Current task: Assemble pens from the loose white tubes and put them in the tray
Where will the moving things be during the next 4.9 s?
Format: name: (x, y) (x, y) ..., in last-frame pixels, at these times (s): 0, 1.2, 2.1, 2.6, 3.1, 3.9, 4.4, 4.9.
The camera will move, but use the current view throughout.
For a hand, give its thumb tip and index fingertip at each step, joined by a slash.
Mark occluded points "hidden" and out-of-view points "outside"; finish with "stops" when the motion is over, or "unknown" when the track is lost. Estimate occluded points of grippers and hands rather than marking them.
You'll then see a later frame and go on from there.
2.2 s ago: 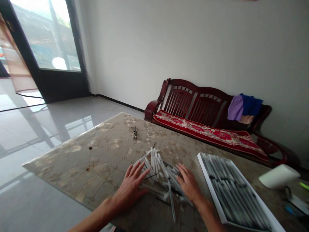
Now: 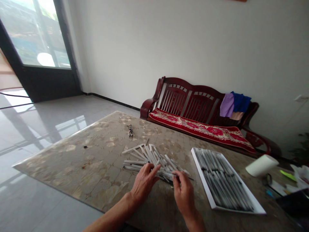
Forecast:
translucent white pen tube: (163, 171) (146, 170) (148, 171) (149, 170) (150, 171) (142, 150) hidden hidden
left hand: (156, 176)/(161, 168) (150, 170)/(150, 170) (151, 170)/(150, 170) (152, 167)/(151, 170) (151, 166)/(150, 171) (146, 151)/(144, 158) (155, 180)/(155, 177) (146, 172)/(146, 175)
right hand: (174, 177)/(171, 175) (162, 170)/(159, 175) (161, 169)/(156, 178) (159, 172)/(157, 171) (161, 172)/(161, 173) (178, 178)/(176, 182) (165, 179)/(161, 176) (170, 161)/(167, 165)

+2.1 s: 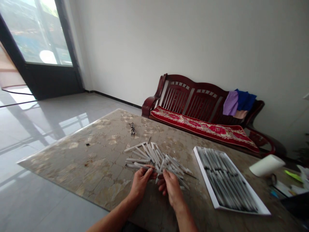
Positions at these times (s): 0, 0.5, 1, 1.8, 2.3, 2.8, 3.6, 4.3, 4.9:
translucent white pen tube: (151, 169) (152, 169) (153, 169) (144, 148) hidden hidden hidden hidden hidden
translucent white pen tube: (160, 171) (160, 171) (160, 171) (160, 171) (161, 169) (160, 167) (156, 166) stops
left hand: (154, 169)/(153, 169) (154, 166)/(153, 169) (154, 164)/(153, 169) (148, 150)/(146, 156) (157, 178)/(157, 175) (148, 170)/(149, 173) (155, 165)/(155, 164) (152, 164)/(151, 167) (153, 164)/(152, 167)
right hand: (164, 168)/(159, 177) (161, 171)/(160, 170) (164, 171)/(163, 171) (180, 177)/(178, 180) (167, 177)/(163, 175) (173, 160)/(169, 164) (165, 167)/(166, 175) (163, 169)/(163, 169) (164, 167)/(162, 174)

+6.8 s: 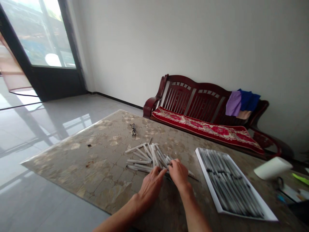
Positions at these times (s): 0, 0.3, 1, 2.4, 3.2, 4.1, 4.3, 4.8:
translucent white pen tube: hidden hidden (164, 160) (156, 165) (157, 166) (150, 153) (146, 151) hidden
left hand: (160, 179)/(167, 171) (160, 176)/(165, 173) (162, 166)/(163, 164) (158, 163)/(157, 166) (157, 162)/(156, 166) (155, 156)/(153, 161) (151, 151)/(150, 157) (161, 164)/(160, 167)

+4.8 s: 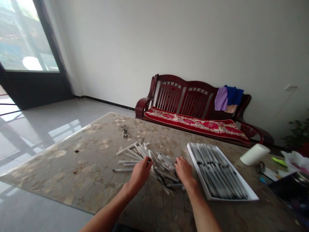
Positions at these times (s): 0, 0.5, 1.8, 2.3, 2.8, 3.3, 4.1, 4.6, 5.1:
translucent white pen tube: hidden (173, 169) (157, 167) (156, 166) (156, 167) (155, 166) (151, 162) hidden hidden
left hand: (152, 162)/(152, 165) (161, 173)/(162, 176) (156, 165)/(155, 169) (155, 164)/(154, 168) (155, 165)/(154, 167) (155, 165)/(154, 168) (150, 159)/(149, 163) (142, 169)/(143, 164) (133, 168)/(134, 169)
right hand: (177, 164)/(176, 163) (176, 163)/(175, 167) (168, 170)/(167, 172) (169, 169)/(167, 169) (169, 167)/(166, 175) (166, 168)/(164, 173) (181, 170)/(180, 173) (174, 173)/(175, 168) (162, 165)/(160, 159)

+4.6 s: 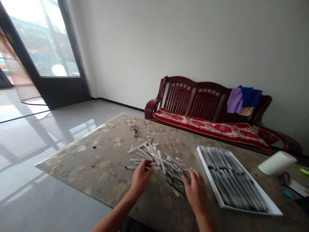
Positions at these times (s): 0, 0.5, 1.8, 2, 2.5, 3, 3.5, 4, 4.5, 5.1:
translucent white pen tube: hidden hidden (155, 170) (154, 170) (154, 170) (155, 169) (153, 165) (158, 155) stops
left hand: (152, 168)/(152, 163) (143, 166)/(144, 167) (156, 168)/(155, 171) (155, 169)/(154, 171) (155, 168)/(154, 170) (156, 167)/(155, 170) (152, 163)/(151, 166) (150, 158)/(148, 160) (145, 159)/(143, 165) (147, 161)/(146, 166)
right hand: (183, 175)/(185, 170) (171, 166)/(169, 159) (169, 172)/(167, 180) (168, 174)/(168, 176) (170, 172)/(169, 177) (168, 172)/(167, 179) (172, 175)/(171, 177) (184, 176)/(183, 172) (175, 176)/(173, 174) (176, 166)/(174, 165)

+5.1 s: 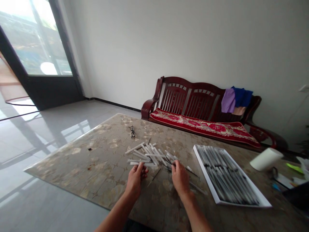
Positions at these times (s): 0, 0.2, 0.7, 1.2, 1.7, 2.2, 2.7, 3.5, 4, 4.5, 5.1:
translucent white pen tube: (143, 164) (147, 165) (148, 164) (156, 170) (156, 174) (156, 174) (157, 175) (158, 174) (161, 179) stops
thin black pen refill: (169, 162) (170, 161) (171, 169) (169, 169) hidden hidden hidden hidden hidden hidden hidden
left hand: (145, 161)/(144, 167) (148, 161)/(147, 166) (148, 162)/(147, 166) (159, 170)/(157, 173) (155, 174)/(155, 173) (155, 174)/(156, 173) (158, 174)/(157, 175) (161, 173)/(159, 176) (164, 178)/(161, 179) stops
right hand: (174, 165)/(172, 165) (175, 164)/(172, 161) (176, 171)/(173, 172) (171, 176)/(168, 168) (190, 172)/(188, 172) (194, 175)/(192, 175) (174, 176)/(174, 175) (175, 177)/(173, 178) (180, 180)/(176, 194) (178, 183)/(174, 189) (178, 182)/(175, 193)

